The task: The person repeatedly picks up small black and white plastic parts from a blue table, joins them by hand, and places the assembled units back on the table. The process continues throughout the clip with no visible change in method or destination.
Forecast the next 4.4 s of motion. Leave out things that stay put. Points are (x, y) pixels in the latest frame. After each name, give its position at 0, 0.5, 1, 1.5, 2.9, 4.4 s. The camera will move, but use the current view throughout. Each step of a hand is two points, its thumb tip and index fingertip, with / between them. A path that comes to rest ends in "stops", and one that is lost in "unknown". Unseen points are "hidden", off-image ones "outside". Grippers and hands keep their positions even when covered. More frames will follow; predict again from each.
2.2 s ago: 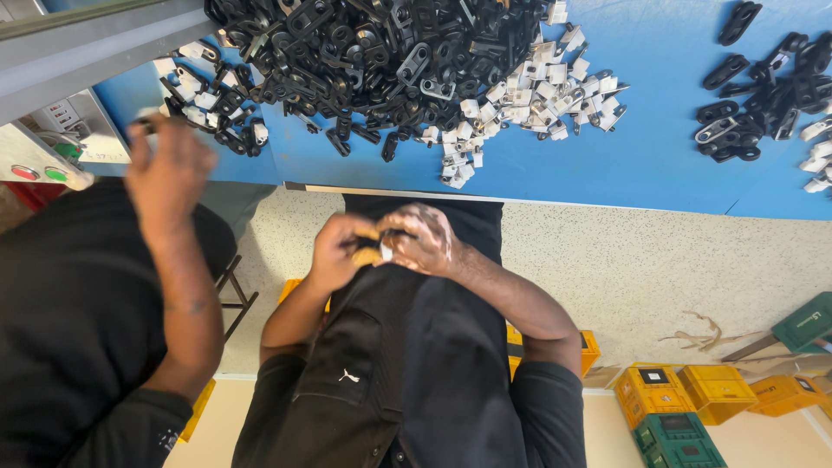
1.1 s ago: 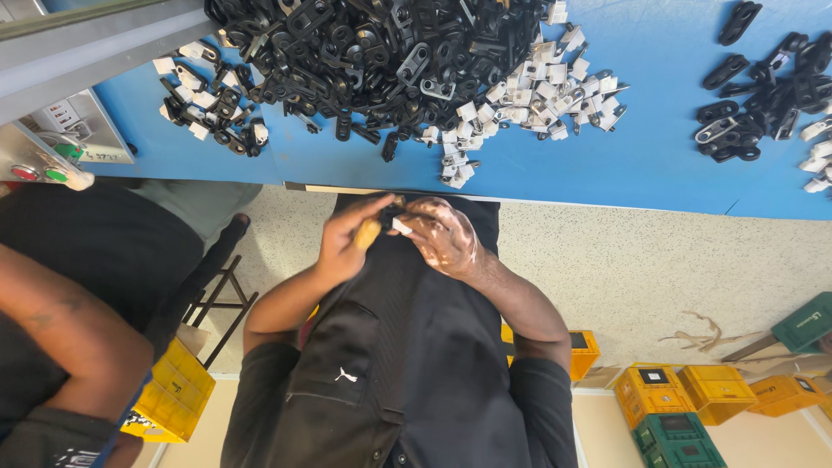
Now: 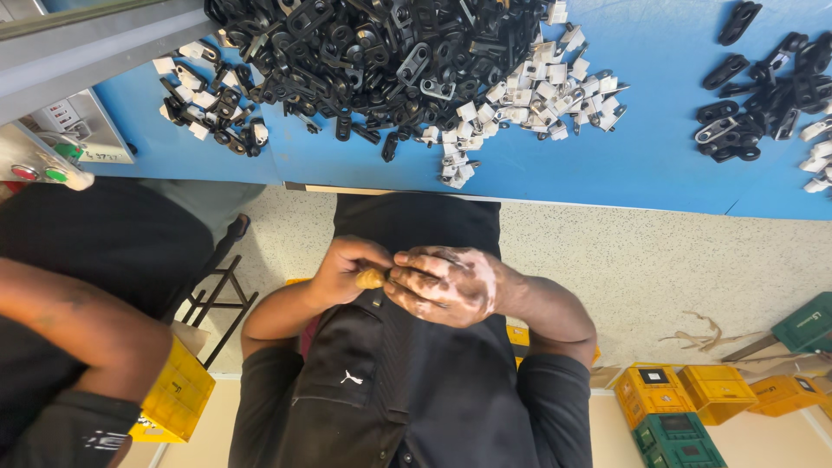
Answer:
black oblong plastic part: (342, 263) (308, 261) hidden hidden (459, 282) (326, 188)
small white plastic part: (342, 268) (300, 276) hidden hidden (452, 293) (336, 196)
left hand: (377, 281)/(390, 267) (302, 279)/(295, 269) (178, 257)/(161, 239) (105, 236)/(81, 201) (441, 304)/(437, 290) (332, 197)/(315, 184)
right hand: (403, 292)/(390, 285) (327, 253)/(308, 253) (204, 271)/(190, 275) (117, 284)/(103, 274) (461, 289)/(485, 294) (399, 229)/(402, 206)

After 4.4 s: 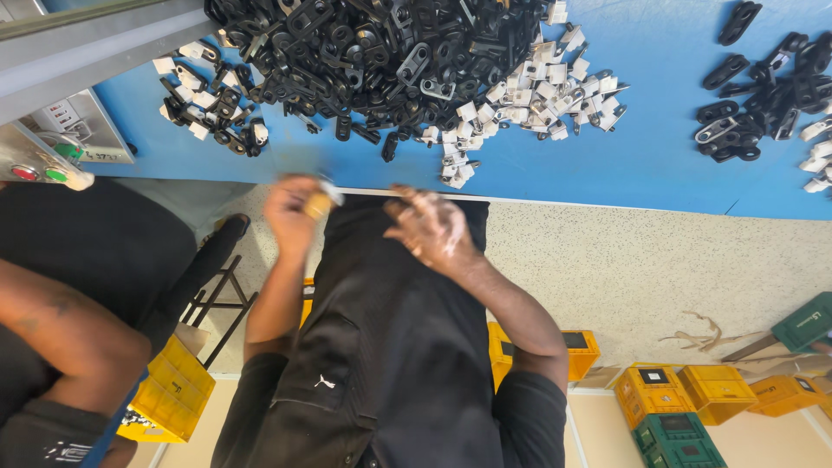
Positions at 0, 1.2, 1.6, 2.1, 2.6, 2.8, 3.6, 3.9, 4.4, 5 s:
black oblong plastic part: hidden hidden (342, 131) (345, 131) (351, 174) (373, 202) (374, 254) (371, 267) (386, 271) (396, 270)
small white plastic part: hidden hidden hidden (476, 181) (422, 201) (388, 215) (388, 261) (389, 269) (389, 282) (412, 273)
left hand: (329, 197)/(312, 183) (338, 153)/(331, 137) (246, 95)/(239, 56) (338, 145)/(337, 120) (337, 175)/(340, 159) (359, 207)/(358, 195) (363, 243)/(384, 235) (368, 254)/(388, 248) (380, 278)/(378, 273) (387, 279)/(385, 250)
right hand: (396, 228)/(399, 206) (456, 163)/(475, 151) (455, 165)/(471, 151) (467, 184)/(469, 169) (418, 207)/(418, 195) (395, 217)/(393, 209) (388, 263)/(401, 265) (393, 279)/(390, 276) (396, 269)/(401, 268) (397, 294)/(413, 260)

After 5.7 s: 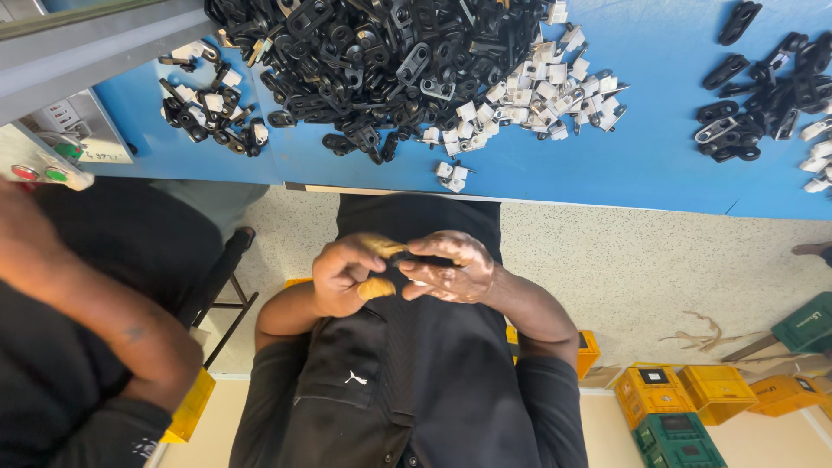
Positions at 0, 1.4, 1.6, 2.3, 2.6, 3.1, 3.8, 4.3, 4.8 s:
black oblong plastic part: (406, 260) (153, 79) stops
black oblong plastic part: (338, 143) (338, 143) (339, 143) (348, 191) (371, 201) (390, 227) (401, 263) (403, 260) (395, 281)
small white plastic part: (459, 172) (459, 172) (459, 167) (453, 168) (453, 174) (411, 231) (406, 271) (412, 261) (413, 296)
left hand: (392, 286)/(383, 263) (233, 144)/(214, 134) (328, 156)/(322, 139) (355, 193)/(356, 168) (363, 209)/(375, 192) (378, 224)/(393, 212) (398, 272)/(394, 266) (394, 268)/(391, 242) (377, 304)/(368, 273)
right hand: (403, 283)/(407, 268) (461, 192)/(479, 165) (469, 165)/(476, 154) (448, 176)/(456, 154) (457, 188)/(452, 182) (412, 236)/(419, 226) (409, 266)/(417, 258) (398, 287)/(419, 259) (393, 319)/(402, 286)

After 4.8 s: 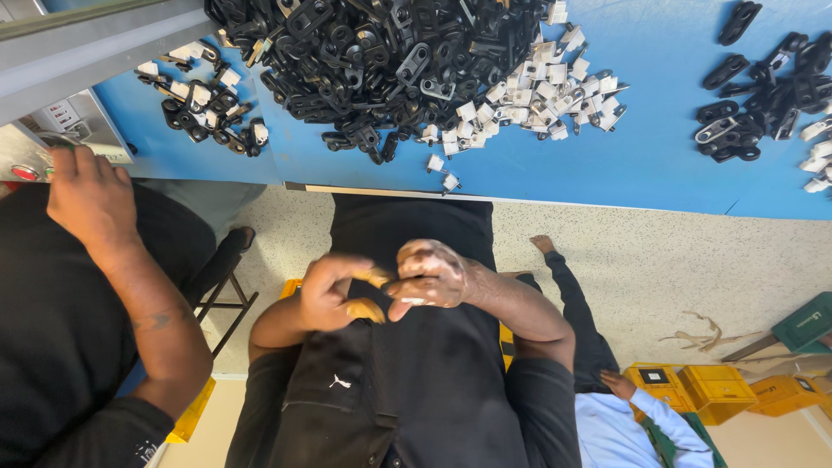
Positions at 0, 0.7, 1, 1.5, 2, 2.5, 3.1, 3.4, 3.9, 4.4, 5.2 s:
black oblong plastic part: (394, 285) (409, 282) (404, 283) (406, 277) (382, 220) (138, 81) stops
small white plastic part: (412, 300) (386, 279) (387, 289) (392, 289) (383, 230) (141, 89) stops
black oblong plastic part: (335, 138) (335, 138) (335, 138) (335, 138) (335, 138) (335, 138) (384, 196) (397, 224) (390, 246) (372, 277) (381, 295)
small white plastic part: (450, 182) (450, 182) (450, 182) (450, 182) (450, 182) (448, 185) (426, 230) (410, 231) (401, 253) (383, 271) (389, 302)
left hand: (376, 306)/(367, 274) (360, 286)/(354, 252) (367, 284)/(357, 267) (383, 289)/(374, 262) (379, 242)/(366, 207) (337, 157)/(319, 138) (396, 212)/(390, 181) (388, 235)/(397, 216) (373, 255)/(386, 238) (356, 264)/(374, 257) (377, 300)/(374, 291)
right hand: (392, 321)/(401, 288) (383, 287)/(399, 283) (375, 294)/(401, 284) (383, 293)/(399, 283) (392, 249)/(397, 217) (453, 190)/(452, 177) (418, 238)/(424, 219) (410, 228)/(425, 228) (397, 254)/(410, 251) (384, 276)/(398, 271) (395, 297)/(406, 289)

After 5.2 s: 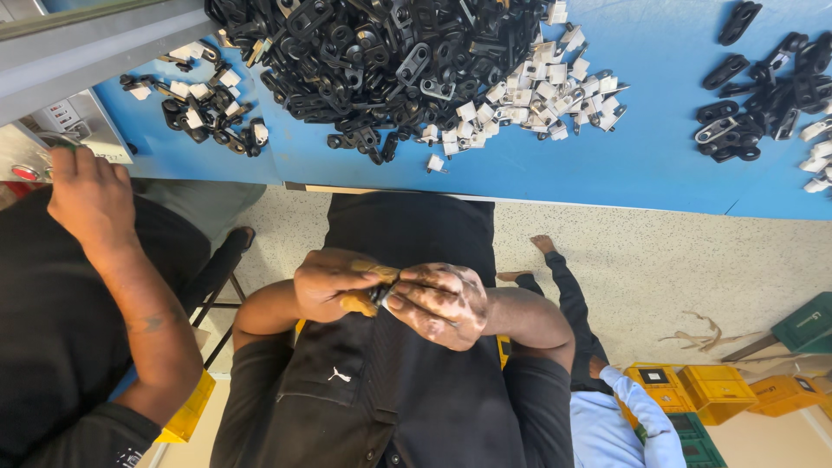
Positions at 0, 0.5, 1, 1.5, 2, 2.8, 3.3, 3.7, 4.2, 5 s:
black oblong plastic part: (380, 294) (390, 270) (394, 275) (394, 276) (346, 227) (293, 173) (223, 126) stops
small white plastic part: (387, 300) (398, 282) (407, 291) (391, 299) (373, 309) (305, 182) (217, 121) stops
black oblong plastic part: (339, 142) (339, 142) (339, 142) (339, 142) (339, 142) (339, 142) (342, 141) (374, 191) (375, 241) (364, 283)
small white plastic part: (435, 162) (435, 162) (435, 162) (435, 162) (435, 162) (435, 162) (431, 205) (420, 272) (388, 247) (372, 293)
left hand: (376, 298)/(373, 290) (388, 286)/(380, 249) (387, 305)/(377, 256) (371, 300)/(352, 284) (361, 322)/(345, 298) (297, 184)/(279, 180) (344, 157)/(336, 146) (359, 212)/(363, 190) (365, 243)/(378, 225) (364, 295)/(357, 294)
right hand: (394, 295)/(404, 288) (399, 277)/(409, 283) (410, 286)/(429, 284) (382, 297)/(397, 279) (366, 304)/(394, 303) (407, 202)/(420, 178) (447, 219)/(449, 216) (420, 285)/(434, 271) (389, 247)/(403, 242) (368, 278)/(391, 284)

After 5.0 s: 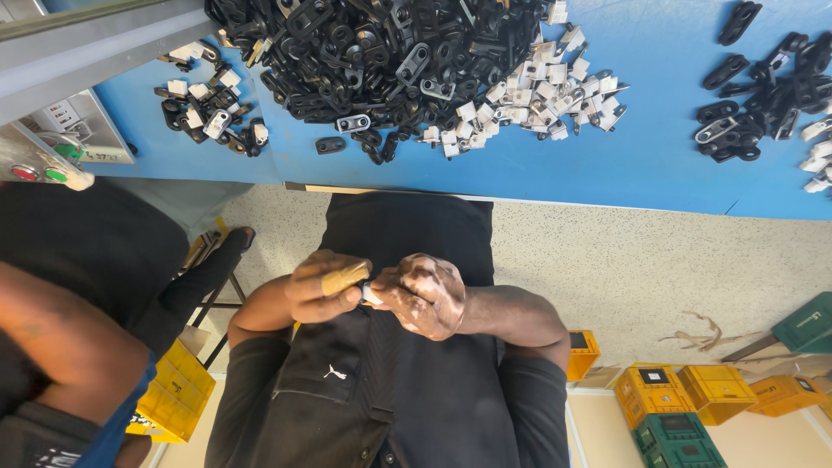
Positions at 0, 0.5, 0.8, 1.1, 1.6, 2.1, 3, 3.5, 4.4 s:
black oblong plastic part: (364, 285) (389, 270) (400, 280) (404, 280) (384, 282) (389, 281) (239, 134) stops
small white plastic part: (372, 295) (401, 272) (426, 288) (431, 303) (389, 296) (392, 295) (245, 128) stops
black oblong plastic part: (330, 144) (330, 144) (330, 144) (330, 144) (330, 144) (330, 144) (331, 152) (336, 181) (347, 215)
small white plastic part: (451, 149) (451, 149) (451, 149) (451, 149) (451, 149) (451, 149) (457, 141) (442, 174) (405, 230)
left hand: (364, 297)/(357, 296) (376, 278)/(359, 257) (392, 291)/(372, 275) (395, 297)/(375, 281) (374, 287)/(364, 268) (376, 307)/(377, 270) (327, 156)/(317, 151) (322, 195)/(316, 173) (335, 221)/(334, 194)
right hand: (368, 280)/(391, 286) (389, 301)/(406, 257) (408, 317)/(408, 283) (398, 319)/(404, 294) (387, 291)/(403, 295) (388, 283)/(407, 285) (459, 154)/(455, 149) (442, 184)/(443, 162) (406, 241)/(406, 223)

